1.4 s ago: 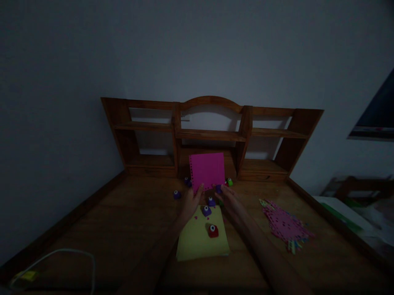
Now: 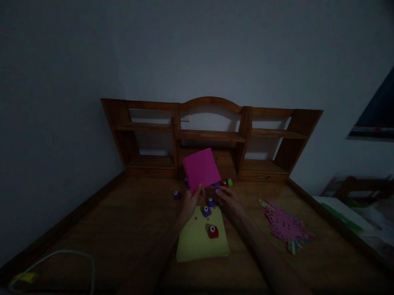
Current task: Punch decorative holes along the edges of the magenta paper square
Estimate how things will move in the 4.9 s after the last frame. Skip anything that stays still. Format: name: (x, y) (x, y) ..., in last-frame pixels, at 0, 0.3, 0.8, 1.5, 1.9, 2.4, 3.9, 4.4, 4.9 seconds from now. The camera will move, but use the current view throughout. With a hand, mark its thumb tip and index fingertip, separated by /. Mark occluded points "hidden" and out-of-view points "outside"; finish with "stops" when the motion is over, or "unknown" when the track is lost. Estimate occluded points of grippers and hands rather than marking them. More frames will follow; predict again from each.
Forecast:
magenta paper square: (202, 170) (204, 170) (208, 173) (212, 176) (212, 175) (212, 176) (212, 176) (205, 173) (198, 170)
left hand: (201, 185)/(204, 193) (202, 186)/(205, 194) (205, 187)/(207, 192) (208, 190)/(209, 197) (209, 191)/(209, 198) stops
right hand: (217, 192)/(215, 188) (213, 198)/(212, 190) (213, 197)/(212, 192) (216, 191)/(214, 193) (216, 191)/(213, 194) (217, 191)/(216, 199) (216, 191)/(215, 197) (219, 189)/(214, 192) unknown

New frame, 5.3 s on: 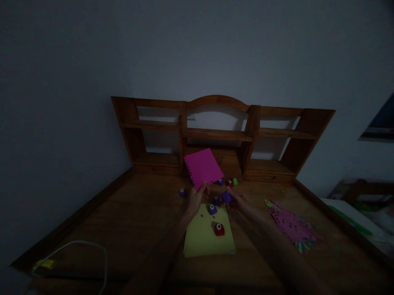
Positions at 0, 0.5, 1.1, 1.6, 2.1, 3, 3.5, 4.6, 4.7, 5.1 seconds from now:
magenta paper square: (204, 169) (202, 169) (173, 161) (204, 168) (193, 167) (195, 173) (209, 174) (214, 170) (214, 170) (212, 181)
purple craft punch: (227, 197) (231, 193) hidden hidden (241, 202) hidden hidden hidden hidden hidden
purple craft punch: (197, 182) (197, 182) (197, 182) hidden hidden (213, 170) (229, 187) stops
left hand: (206, 182)/(208, 190) (205, 182)/(207, 191) (183, 173)/(189, 179) (208, 183)/(212, 188) (203, 180)/(205, 184) (198, 179)/(201, 183) (210, 191)/(211, 187) (215, 192)/(211, 194) (210, 187)/(211, 196) (210, 187)/(209, 198)
right hand: (230, 187)/(224, 197) (233, 189)/(228, 191) (240, 200)/(238, 201) (216, 181)/(213, 179) (200, 181)/(202, 183) (211, 169)/(209, 172) (231, 186)/(225, 186) (231, 189)/(228, 185) stops

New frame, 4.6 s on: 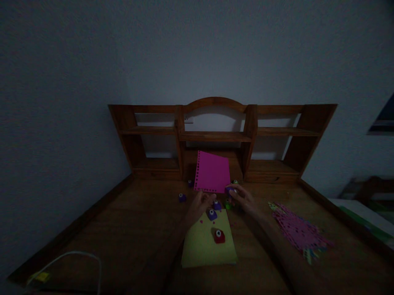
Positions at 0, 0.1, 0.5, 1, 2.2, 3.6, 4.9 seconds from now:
magenta paper square: (212, 173) (213, 173) (211, 184) (208, 187) (196, 170) (215, 177) (215, 179)
purple craft punch: (229, 191) (229, 191) (229, 192) (229, 195) (240, 186) (223, 198) (223, 198)
left hand: (214, 196)/(211, 198) (209, 191)/(211, 200) (209, 191)/(209, 202) (205, 189)/(206, 194) (200, 183)/(204, 191) (213, 194)/(213, 197) (216, 195)/(215, 206)
right hand: (231, 192)/(228, 188) (230, 193)/(227, 189) (229, 195)/(228, 189) (227, 198)/(226, 192) (243, 182)/(236, 187) (219, 204)/(220, 199) (225, 195)/(222, 196)

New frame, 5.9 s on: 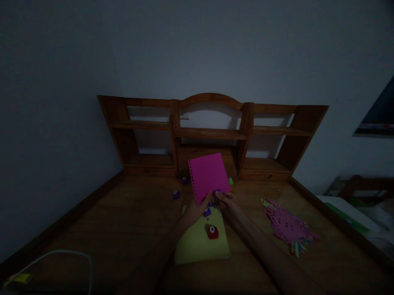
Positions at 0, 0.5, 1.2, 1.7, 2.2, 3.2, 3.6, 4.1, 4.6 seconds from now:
magenta paper square: (209, 176) (210, 175) (208, 174) (209, 175) (209, 176) (203, 172) (180, 169) (188, 171) hidden
purple craft punch: (216, 195) (214, 195) (215, 194) (216, 194) (216, 196) (212, 200) (217, 193) (212, 204) (209, 201)
left hand: (211, 193)/(212, 193) (207, 189)/(209, 195) (210, 191)/(209, 188) (210, 192)/(209, 193) (211, 193)/(210, 191) (203, 185)/(203, 194) (188, 178)/(192, 187) (193, 179)/(196, 190) unknown
right hand: (216, 194)/(216, 196) (212, 199)/(212, 196) (217, 194)/(215, 193) (218, 193)/(215, 196) (219, 194)/(219, 201) (211, 204)/(209, 198) (221, 191)/(218, 190) (210, 206)/(210, 199) (211, 201)/(211, 202)

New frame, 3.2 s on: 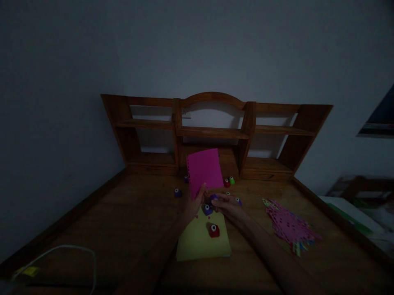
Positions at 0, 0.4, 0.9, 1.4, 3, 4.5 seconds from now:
magenta paper square: (204, 171) (182, 168) (190, 169) hidden (214, 174) (193, 170)
purple craft punch: (214, 198) (219, 192) (214, 203) (211, 200) (214, 205) (215, 206)
left hand: (204, 184)/(204, 193) (189, 176)/(193, 186) (194, 178)/(197, 188) unknown
right hand: (212, 203)/(210, 197) (222, 190)/(220, 188) (212, 204)/(212, 198) (213, 200)/(212, 201) (232, 186)/(228, 187) (216, 206)/(216, 208)

